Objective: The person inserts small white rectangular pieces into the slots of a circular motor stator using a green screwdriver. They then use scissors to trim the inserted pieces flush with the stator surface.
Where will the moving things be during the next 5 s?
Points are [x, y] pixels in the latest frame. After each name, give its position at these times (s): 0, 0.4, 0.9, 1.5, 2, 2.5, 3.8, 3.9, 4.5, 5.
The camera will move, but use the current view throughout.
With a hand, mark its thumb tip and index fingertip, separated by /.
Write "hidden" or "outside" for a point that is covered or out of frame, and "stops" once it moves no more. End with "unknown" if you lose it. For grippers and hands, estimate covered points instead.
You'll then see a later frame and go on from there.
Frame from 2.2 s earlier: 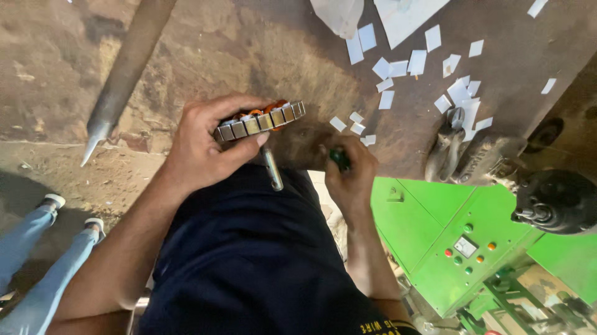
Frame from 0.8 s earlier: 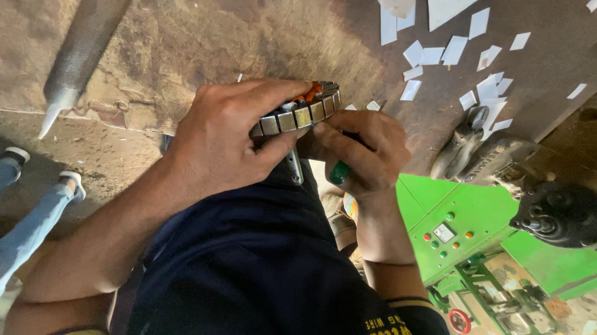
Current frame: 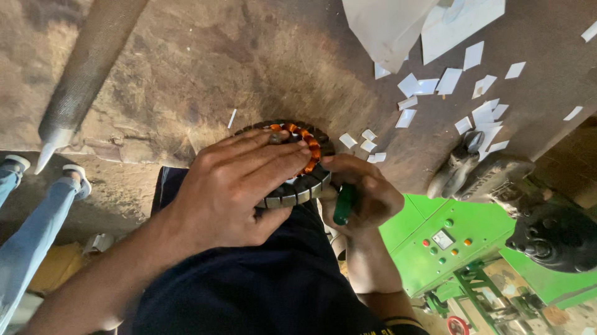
circular motor stator with copper windings: [285, 163] [283, 161] [286, 164] [291, 156] [306, 142] [310, 141] [306, 153] [305, 141] [283, 139] [269, 151]
green-handled screwdriver: [345, 198] [341, 198] [345, 191] [386, 267] [347, 224] [335, 217] [337, 199] [335, 200] [352, 185] [341, 183]
left hand: [289, 199]/[303, 157] [292, 199]/[304, 160] [296, 205]/[304, 164] [308, 169]/[303, 138] [317, 153]/[315, 127] [317, 148]/[317, 124] [317, 166]/[313, 134] [314, 161]/[308, 126] [300, 151]/[285, 117] [285, 156]/[269, 132]
right hand: [319, 190]/[368, 180] [317, 187]/[366, 187] [323, 190]/[367, 182] [388, 285]/[374, 252] [337, 219]/[347, 225] [321, 218]/[325, 224] [332, 197]/[322, 203] [331, 204]/[316, 208] [332, 190]/[347, 199] [319, 188]/[327, 193]

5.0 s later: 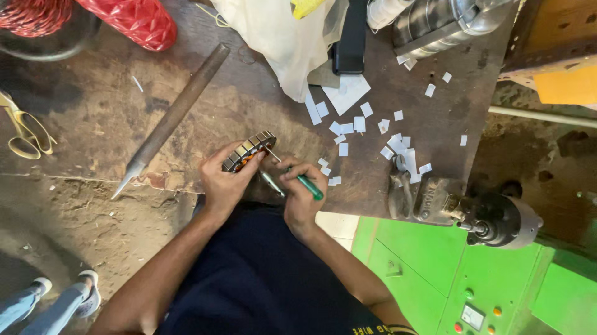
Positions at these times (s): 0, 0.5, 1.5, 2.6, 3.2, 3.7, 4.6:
circular motor stator with copper windings: [249, 152] [249, 154] [292, 150] [273, 157] [273, 162] [273, 159] [274, 153]
green-handled screwdriver: [295, 173] [289, 173] [380, 171] [325, 183] [330, 163] [324, 148] [316, 183]
left hand: [257, 152]/[248, 142] [256, 154]/[245, 143] [287, 161]/[279, 125] [273, 164]/[271, 145] [276, 168]/[275, 154] [273, 165]/[270, 150] [278, 158]/[277, 139]
right hand: [283, 181]/[287, 179] [275, 177]/[274, 181] [380, 178]/[378, 171] [319, 185]/[328, 178] [324, 165]/[340, 153] [315, 156]/[324, 143] [306, 178]/[313, 179]

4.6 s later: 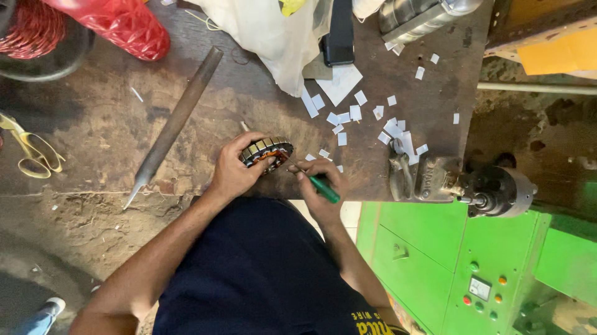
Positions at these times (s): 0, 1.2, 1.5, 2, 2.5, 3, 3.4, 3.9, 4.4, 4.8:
green-handled screwdriver: [310, 179] [294, 180] [317, 171] [292, 181] [311, 173] [307, 170] [304, 178] [303, 179] [304, 186] [302, 189]
left hand: [271, 158]/[268, 139] [269, 154]/[263, 135] [271, 155]/[270, 130] [270, 152]/[263, 128] [260, 156]/[249, 133] [266, 158]/[259, 128] [266, 163]/[259, 133] [265, 162]/[260, 135] [266, 162]/[261, 139] [266, 163]/[261, 142]
right hand: [300, 175]/[307, 175] [288, 168]/[293, 171] [307, 169]/[310, 172] [288, 173]/[293, 171] [302, 171]/[306, 173] [297, 169]/[303, 173] [295, 175]/[297, 178] [294, 176]/[295, 176] [297, 190]/[294, 182] [296, 193]/[290, 185]

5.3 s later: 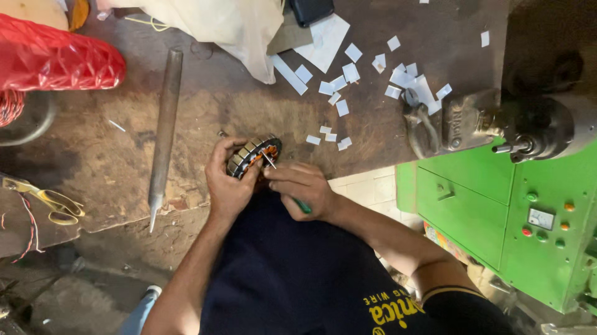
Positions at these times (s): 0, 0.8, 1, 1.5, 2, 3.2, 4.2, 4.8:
green-handled screwdriver: [287, 186] [281, 190] [318, 174] [309, 132] [285, 119] [316, 183] [285, 194] [315, 171]
left hand: [257, 158]/[245, 138] [257, 162]/[241, 142] [257, 165]/[241, 146] [260, 172]/[246, 152] [261, 173]/[245, 153] [267, 167]/[258, 138] [266, 161]/[250, 145] [261, 165]/[254, 135]
right hand: [288, 181]/[277, 178] [281, 194]/[272, 191] [313, 180]/[303, 182] [323, 143]/[308, 147] [302, 132]/[295, 141] [315, 185]/[311, 180] [285, 188]/[274, 182] [307, 174]/[302, 172]

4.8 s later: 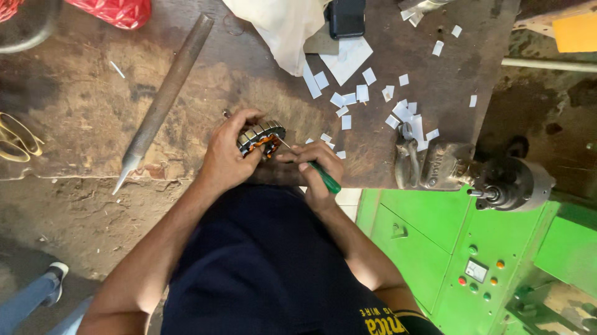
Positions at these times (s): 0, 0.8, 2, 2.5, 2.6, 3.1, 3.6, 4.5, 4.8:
circular motor stator with copper windings: [261, 139] [255, 143] [250, 145] [247, 137] [247, 148] [248, 131] [249, 135] [251, 127] [252, 130]
green-handled screwdriver: [311, 164] [284, 180] [272, 189] [272, 157] [269, 183] [305, 148] [273, 173] [304, 152] [304, 144]
left hand: [257, 147]/[261, 114] [255, 149]/[246, 123] [255, 145]/[245, 116] [250, 145]/[229, 119] [251, 143]/[230, 117] [253, 134]/[244, 107] [251, 138]/[243, 111] [250, 135]/[238, 101] [255, 132]/[247, 102]
right hand: [303, 165]/[297, 163] [276, 170]/[273, 163] [272, 175]/[265, 167] [267, 159]/[260, 154] [262, 162]/[256, 156] [297, 151]/[289, 146] [268, 164]/[263, 156] [298, 153]/[291, 148] [296, 150]/[289, 147]

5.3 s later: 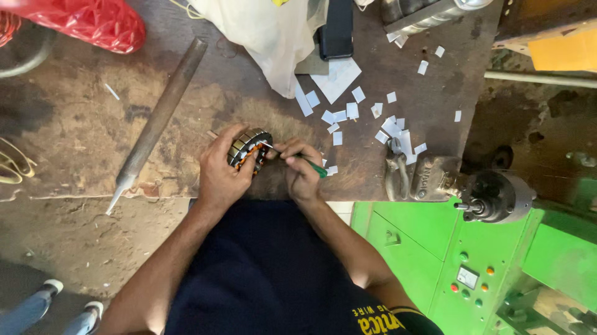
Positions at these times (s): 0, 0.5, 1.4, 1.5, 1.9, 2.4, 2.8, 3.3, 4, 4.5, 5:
circular motor stator with copper windings: [250, 149] [248, 152] [251, 152] [250, 153] [245, 144] [243, 142] [246, 152] [243, 154] [235, 147] [241, 153] [241, 153]
green-handled screwdriver: [297, 158] [290, 162] [282, 185] [286, 181] [279, 163] [275, 170] [300, 167] [288, 177] [270, 175] [293, 172] [292, 159]
left hand: [253, 152]/[244, 125] [250, 154]/[232, 124] [256, 157]/[248, 127] [255, 156]/[248, 126] [251, 155]/[234, 128] [247, 151]/[228, 117] [247, 155]/[242, 124] [246, 155]/[235, 131] [241, 155]/[219, 131] [245, 155]/[232, 128] [245, 155]/[230, 127]
right hand: [290, 157]/[284, 154] [279, 163]/[273, 160] [284, 178]/[278, 175] [282, 174]/[275, 173] [268, 171]/[261, 172] [266, 171]/[259, 165] [293, 160]/[279, 157] [277, 174]/[267, 168] [271, 173]/[261, 168] [279, 169]/[268, 165] [290, 150]/[278, 153]

